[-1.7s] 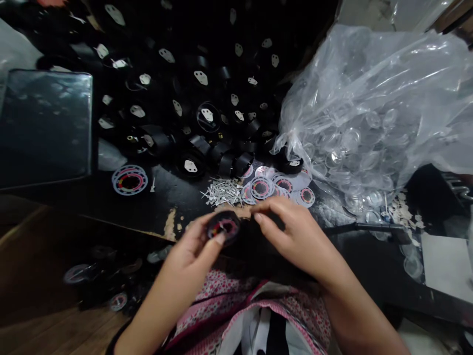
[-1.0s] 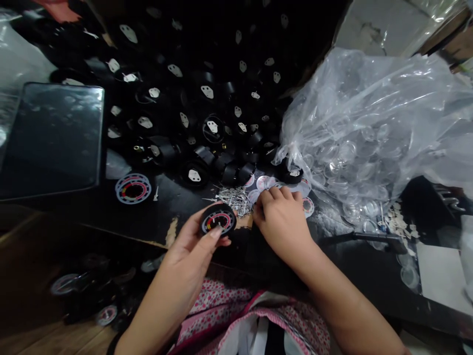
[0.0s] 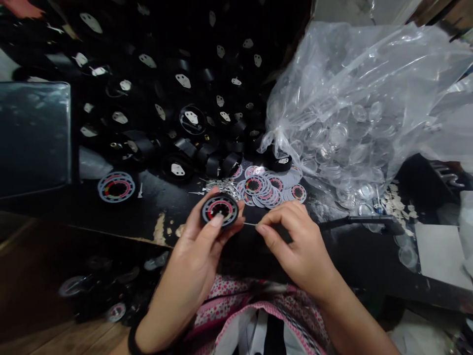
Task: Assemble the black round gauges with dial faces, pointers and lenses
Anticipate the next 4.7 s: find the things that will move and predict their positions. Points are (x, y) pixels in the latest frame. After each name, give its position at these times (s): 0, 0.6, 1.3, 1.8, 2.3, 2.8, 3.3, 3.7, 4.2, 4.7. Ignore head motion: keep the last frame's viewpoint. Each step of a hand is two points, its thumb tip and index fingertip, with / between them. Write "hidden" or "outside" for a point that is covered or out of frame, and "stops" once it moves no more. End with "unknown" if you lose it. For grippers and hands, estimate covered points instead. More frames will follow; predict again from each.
black round gauge with dial: (220, 210) (243, 219) (230, 216) (276, 229) (270, 227) (273, 232) (269, 216) (264, 212) (264, 215) (262, 210)
black rod press tool: (370, 222) (370, 222) (370, 222) (341, 223) (278, 228) (325, 225) (363, 223) stops
thin white pointer: (251, 225) (244, 226) (231, 218) (275, 229) (274, 230) (272, 232) (269, 217) (267, 217) (264, 216) (261, 209)
clear round lens: hidden hidden hidden hidden hidden hidden hidden hidden (306, 148) (264, 197)
left hand: (228, 213)/(228, 196) (247, 223)/(247, 210) (235, 219)/(236, 209) (266, 223)/(277, 224) (276, 225)/(277, 225) (270, 224)/(277, 223) (263, 212)/(267, 208) (263, 215)/(264, 208) (259, 210)/(256, 203) (250, 204)/(258, 202)
right hand: (256, 223)/(258, 230) (254, 221)/(255, 231) (326, 223)/(324, 237) (358, 210)/(358, 207) (299, 234)/(291, 259) unknown

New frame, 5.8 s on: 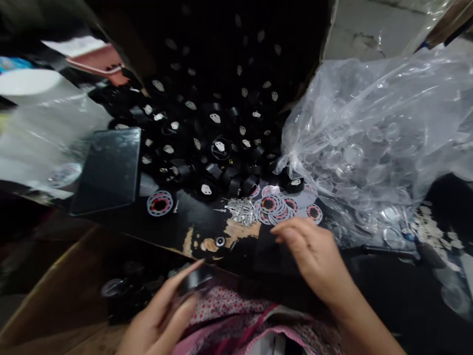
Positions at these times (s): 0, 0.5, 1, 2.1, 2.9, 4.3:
black round gauge housing: (206, 189) (205, 188) (243, 239) (264, 230) (268, 235) (224, 232)
grey and red dial face: hidden hidden hidden (266, 233) (271, 239) (222, 232)
left hand: (209, 278)/(208, 256) (215, 193)/(205, 171) (242, 243)/(241, 220) (258, 229)/(263, 218) (268, 239)/(271, 223) (224, 230)/(227, 223)
right hand: (275, 223)/(271, 239) (258, 237)/(258, 248) (253, 220)/(257, 225) (269, 223)/(273, 226) (271, 229)/(282, 231) (254, 216)/(255, 219)

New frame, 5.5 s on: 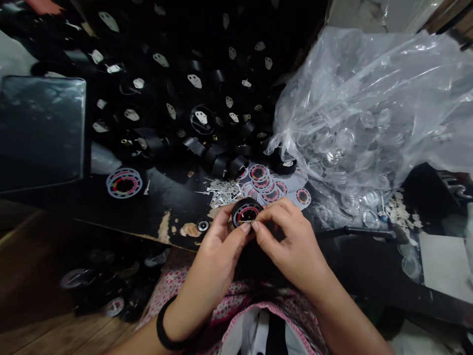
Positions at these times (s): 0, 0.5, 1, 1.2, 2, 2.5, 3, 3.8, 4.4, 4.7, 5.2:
black round gauge housing: (247, 215) (216, 226) (236, 228) (238, 214) (255, 224) (254, 227) (249, 235) (282, 235) stops
black rod press tool: (369, 233) (369, 233) (369, 233) (369, 233) (369, 233) (369, 233) (369, 233) (371, 231) (340, 235) (313, 238) (349, 235)
grey and red dial face: (248, 217) (216, 229) (236, 231) (238, 214) (248, 224) (256, 232) (268, 233) (282, 235) stops
thin white pointer: (248, 223) (257, 216) (264, 223) (262, 225) (259, 235) (258, 237) (254, 248) (282, 235) (283, 234) (283, 233) (279, 229)
left hand: (254, 218)/(244, 204) (220, 220)/(225, 209) (231, 228)/(234, 206) (239, 217)/(234, 193) (260, 234)/(261, 216) (259, 236)/(261, 217) (247, 248)/(252, 220) (277, 232)/(283, 231) (279, 232)/(290, 228) stops
right hand: (256, 223)/(255, 231) (267, 217)/(268, 226) (269, 225)/(272, 233) (270, 225)/(270, 234) (269, 233)/(271, 249) (267, 235)/(270, 249) (265, 240)/(270, 258) (376, 222)/(373, 219) (302, 235)/(291, 250) (319, 255)/(314, 270) (327, 252)/(315, 276)

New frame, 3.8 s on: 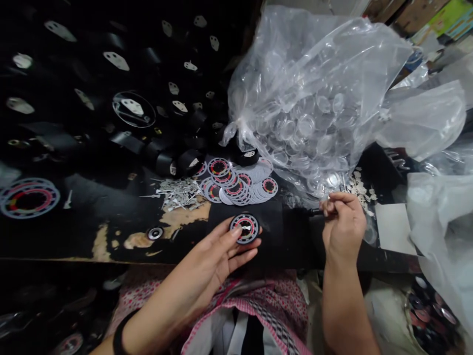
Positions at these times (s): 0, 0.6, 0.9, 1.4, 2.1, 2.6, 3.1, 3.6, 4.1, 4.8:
black round gauge housing: (245, 229) (243, 227) (247, 227) (244, 229) (233, 219) (225, 217) (226, 219) (229, 216) (229, 216) (216, 217)
black rod press tool: (329, 210) (292, 219) (260, 227) (302, 218) (338, 210) stops
grey and red dial face: (245, 229) (243, 227) (247, 227) (244, 229) (233, 219) (225, 219) (226, 220) (229, 216) (229, 216) (216, 217)
thin white pointer: (245, 229) (246, 227) (246, 226) (241, 223) (232, 218) (229, 220) (226, 221) (228, 215) (228, 215) (215, 217)
clear round lens: hidden hidden hidden hidden hidden hidden hidden (290, 166) (248, 178) (252, 172)
left hand: (239, 226)/(246, 224) (242, 226)/(253, 220) (241, 221)/(249, 221) (243, 223)/(252, 220) (221, 210)/(234, 212) (224, 211)/(230, 211) (224, 216)/(224, 207) (215, 208)/(232, 207) (213, 208)/(225, 203) (201, 208)/(216, 202)
right hand: (332, 201)/(330, 199) (252, 226)/(239, 244) (267, 244)/(263, 260) (270, 240)/(258, 268) (345, 205)/(344, 195) (236, 215)/(233, 225) (290, 163)/(289, 157) (292, 164)/(287, 160) (276, 169)/(261, 163) (259, 179)/(243, 168)

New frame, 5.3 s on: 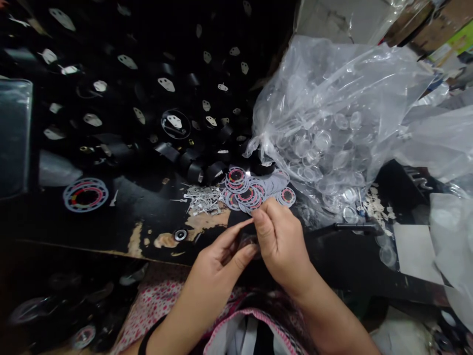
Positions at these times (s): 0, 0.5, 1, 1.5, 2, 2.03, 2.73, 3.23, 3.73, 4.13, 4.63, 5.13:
black round gauge housing: hidden hidden (211, 167) (202, 170) (206, 203) (211, 206) (243, 223) (244, 225) (187, 242) (174, 230) (199, 228) (231, 222)
grey and red dial face: hidden hidden hidden (239, 181) (253, 206) (256, 208) (246, 225) (247, 229) (187, 244) (174, 230) (199, 231) (233, 225)
thin white pointer: hidden hidden hidden hidden hidden hidden hidden hidden hidden (206, 219) (230, 226) (231, 229)
right hand: (255, 208)/(255, 226) (241, 220)/(238, 229) (241, 228)/(238, 238) (236, 185)/(243, 173) (256, 203)/(251, 194) (257, 203)/(251, 196) (250, 216)/(259, 221) (248, 222)/(260, 224) (222, 219)/(221, 220) (208, 218)/(210, 221) (233, 227)/(236, 235) (241, 228)/(238, 236)

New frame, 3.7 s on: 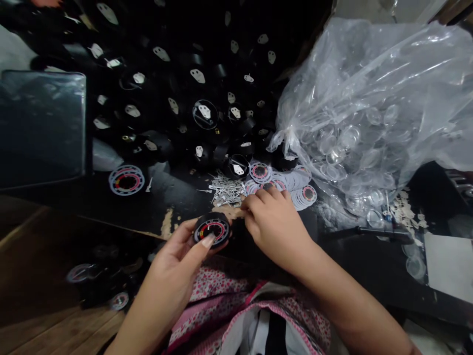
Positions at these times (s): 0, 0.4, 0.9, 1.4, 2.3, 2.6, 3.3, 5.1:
black round gauge housing: (212, 231) (202, 219) (226, 220) (254, 216) (250, 225) (262, 229) (284, 235) hidden
black rod press tool: (383, 233) (383, 233) (383, 233) (383, 233) (383, 233) (383, 233) (299, 236) hidden
grey and red dial face: (212, 233) (202, 219) (226, 222) (256, 219) hidden hidden (284, 235) hidden
thin white pointer: hidden (230, 211) (254, 220) (255, 223) (253, 236) (263, 235) (282, 234) hidden
left hand: (211, 231)/(209, 220) (206, 217)/(212, 211) (225, 217)/(230, 203) (256, 221)/(255, 207) (254, 236)/(254, 217) unknown
right hand: (245, 213)/(243, 213) (232, 210)/(233, 214) (256, 221)/(260, 229) (265, 223)/(262, 230) (265, 231)/(270, 250) (326, 230)/(327, 244) (324, 236)/(316, 254) unknown

